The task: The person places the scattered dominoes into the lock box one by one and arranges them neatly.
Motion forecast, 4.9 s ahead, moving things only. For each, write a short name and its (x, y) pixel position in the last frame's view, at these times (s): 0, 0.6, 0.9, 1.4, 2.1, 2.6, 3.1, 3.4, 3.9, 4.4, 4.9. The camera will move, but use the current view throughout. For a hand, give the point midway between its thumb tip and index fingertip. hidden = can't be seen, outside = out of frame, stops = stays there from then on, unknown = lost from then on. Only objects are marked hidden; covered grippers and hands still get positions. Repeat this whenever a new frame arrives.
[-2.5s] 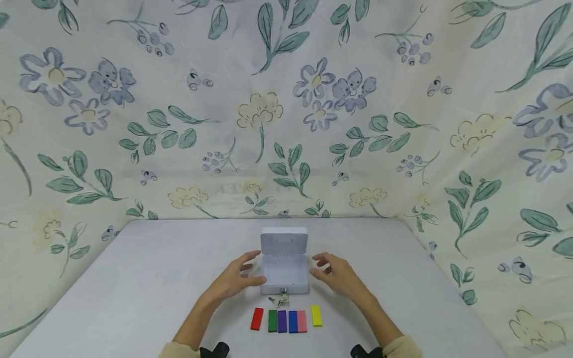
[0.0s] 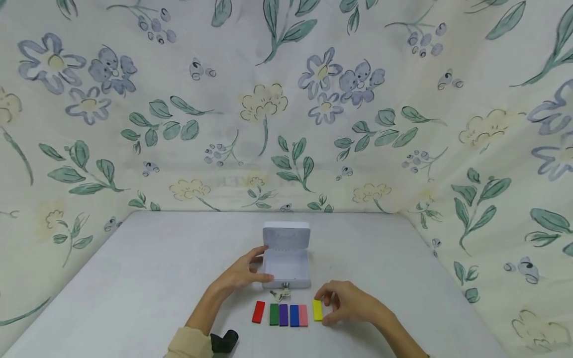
yellow domino: (318, 310) (317, 310) (317, 310) (317, 309) (315, 294) (310, 284) (304, 275) (301, 270) (298, 268) (293, 267) (289, 267)
right hand: (313, 312) (314, 312) (313, 312) (312, 311) (309, 297) (304, 286) (299, 277) (296, 274) (293, 270) (288, 269) (284, 269)

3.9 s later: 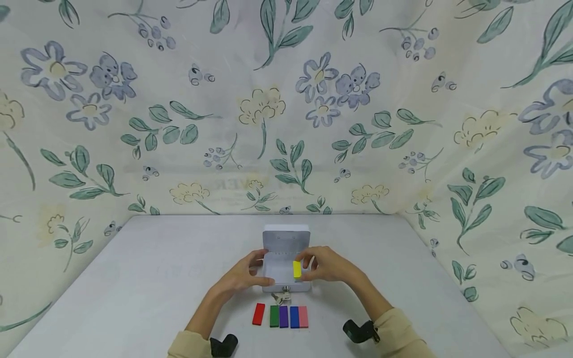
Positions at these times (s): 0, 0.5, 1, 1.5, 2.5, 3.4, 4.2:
yellow domino: (297, 270) (293, 268) (289, 269) (284, 269) (278, 266) (273, 269) (270, 271)
right hand: (292, 271) (288, 270) (284, 270) (279, 272) (274, 269) (269, 271) (266, 272)

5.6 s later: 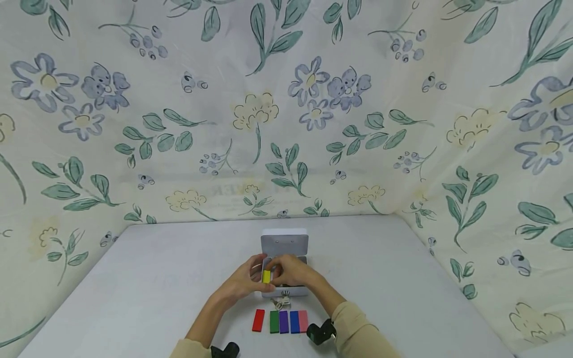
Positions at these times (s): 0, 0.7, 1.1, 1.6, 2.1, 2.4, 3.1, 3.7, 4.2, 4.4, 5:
right hand: (262, 278) (264, 275) (270, 278) (275, 281) (283, 290) (287, 296) (294, 305) (299, 315) (298, 320) stops

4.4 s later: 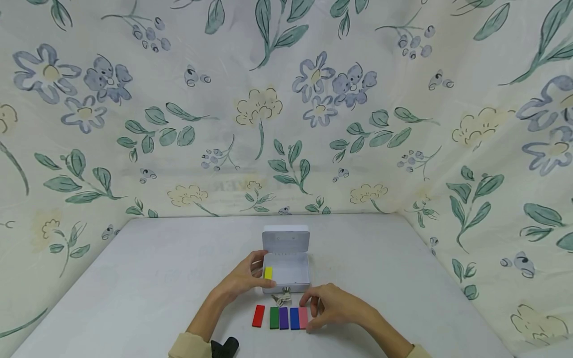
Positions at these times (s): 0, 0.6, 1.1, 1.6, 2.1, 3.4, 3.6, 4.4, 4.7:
pink domino: (303, 318) (303, 318) (303, 318) (303, 315) (303, 307) (296, 283) (294, 281) (290, 275) (288, 274)
right hand: (298, 319) (299, 320) (298, 319) (298, 317) (298, 309) (291, 285) (289, 282) (285, 278) (284, 276)

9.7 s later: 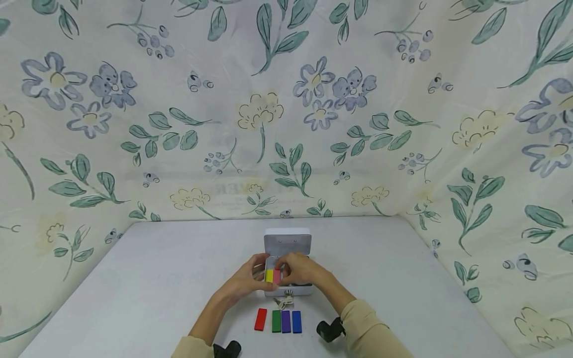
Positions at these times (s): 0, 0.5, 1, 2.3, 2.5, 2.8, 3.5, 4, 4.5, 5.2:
right hand: (271, 279) (271, 279) (272, 277) (278, 275) (280, 277) (282, 279) (288, 284) (291, 295) (294, 305) (292, 320)

